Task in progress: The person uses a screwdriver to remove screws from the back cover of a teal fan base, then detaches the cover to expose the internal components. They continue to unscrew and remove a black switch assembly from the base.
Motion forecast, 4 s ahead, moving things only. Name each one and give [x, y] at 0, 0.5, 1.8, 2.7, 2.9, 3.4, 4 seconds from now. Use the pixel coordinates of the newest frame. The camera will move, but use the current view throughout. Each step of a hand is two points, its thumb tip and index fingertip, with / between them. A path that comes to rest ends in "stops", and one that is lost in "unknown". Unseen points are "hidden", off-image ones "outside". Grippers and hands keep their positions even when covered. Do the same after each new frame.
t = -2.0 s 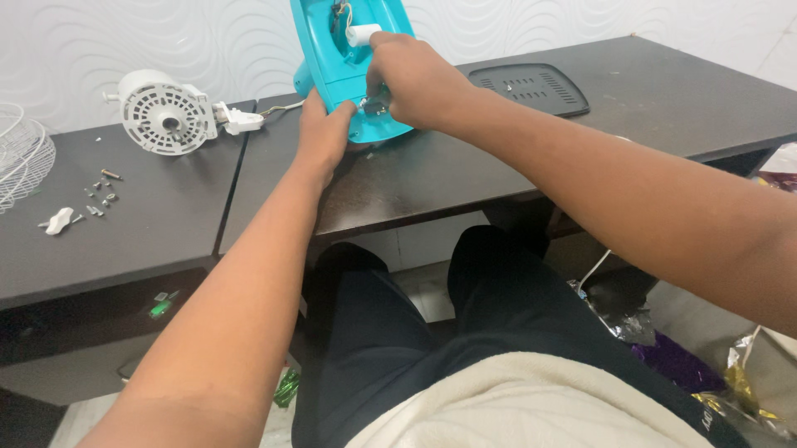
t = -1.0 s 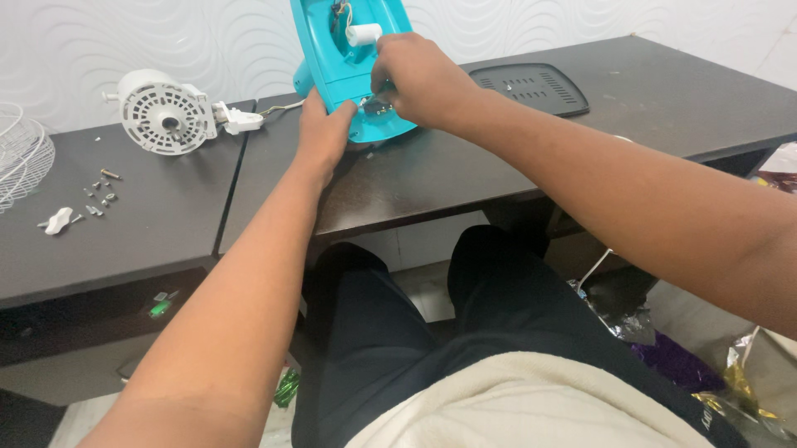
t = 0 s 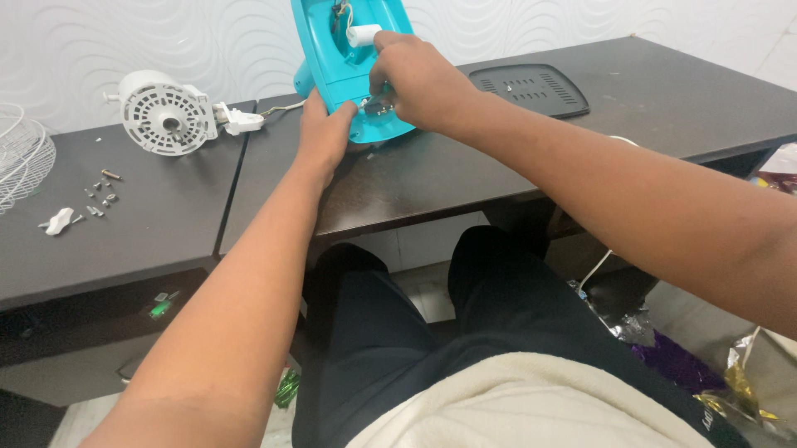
green-handled screwdriver: [379, 96] [377, 98] [385, 100] [383, 101] [383, 99] [383, 100] [394, 102]

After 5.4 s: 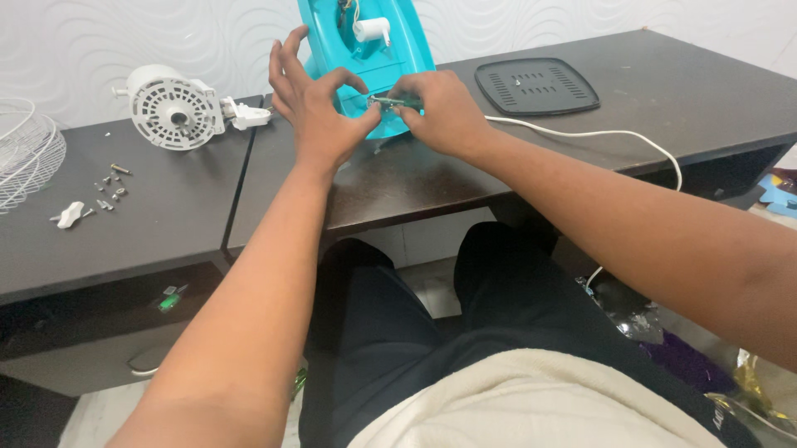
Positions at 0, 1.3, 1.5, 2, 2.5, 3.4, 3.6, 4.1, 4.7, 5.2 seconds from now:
green-handled screwdriver: [398, 102] [412, 123] [407, 120] [448, 78] [497, 80] [507, 70] [557, 30] [534, 57] [523, 16] [415, 63]
small silver screw: [371, 98] hidden hidden hidden [479, 86] hidden hidden [524, 78] stops
left hand: [371, 112]/[361, 102] [370, 113]/[359, 81] [369, 113]/[359, 81] [390, 95]/[379, 63] [473, 86]/[466, 76] [470, 86]/[460, 74] [479, 97]/[476, 89] [483, 99]/[481, 92] [460, 71]/[455, 66] [337, 51]/[290, 37]
right hand: [397, 109]/[394, 99] [398, 140]/[403, 125] [400, 136]/[401, 124] [428, 93]/[431, 93] [477, 95]/[487, 96] [488, 81]/[490, 84] [532, 53]/[534, 53] [527, 80]/[527, 74] [510, 33]/[512, 31] [424, 72]/[414, 72]

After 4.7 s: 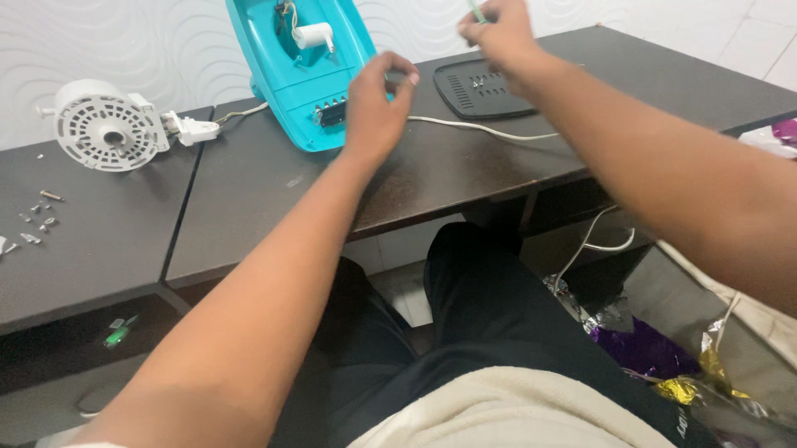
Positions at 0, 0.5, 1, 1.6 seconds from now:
green-handled screwdriver: [477, 12] [368, 65] [378, 74] [376, 54]
left hand: [413, 74]/[407, 68] [280, 57]/[228, 43] [288, 63]/[276, 67] [291, 69]/[273, 66]
right hand: [465, 31]/[468, 29] [377, 75]/[368, 75] [372, 79]/[367, 64] [380, 66]/[371, 43]

